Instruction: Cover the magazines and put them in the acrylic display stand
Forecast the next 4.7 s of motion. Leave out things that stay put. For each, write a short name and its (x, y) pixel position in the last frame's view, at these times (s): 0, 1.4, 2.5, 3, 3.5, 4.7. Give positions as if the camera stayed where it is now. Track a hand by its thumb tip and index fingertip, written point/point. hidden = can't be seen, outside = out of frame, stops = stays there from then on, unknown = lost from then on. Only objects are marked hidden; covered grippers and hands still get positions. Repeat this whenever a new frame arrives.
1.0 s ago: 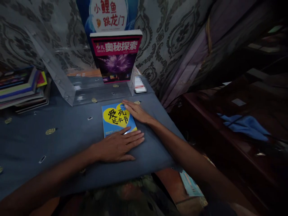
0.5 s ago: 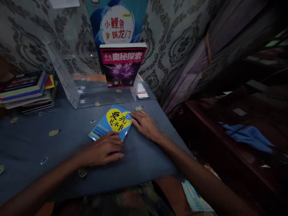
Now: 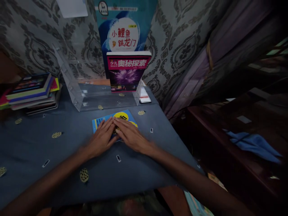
left hand: (118, 135)/(119, 122) (101, 123)/(107, 117) (113, 141)/(113, 132) (112, 139)/(113, 132) (112, 138)/(110, 121) (104, 124)/(105, 120)
right hand: (117, 130)/(113, 122) (91, 167)/(92, 139) (125, 117)/(120, 114) (129, 113)/(121, 112) (122, 124)/(121, 115) (124, 121)/(122, 113)

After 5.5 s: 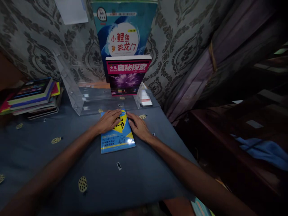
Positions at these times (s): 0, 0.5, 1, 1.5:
left hand: (120, 120)/(122, 113) (123, 118)/(127, 113) (125, 120)/(128, 117) (125, 133)/(131, 129)
right hand: (129, 121)/(124, 113) (129, 123)/(123, 119) (129, 130)/(123, 123) (134, 144)/(126, 138)

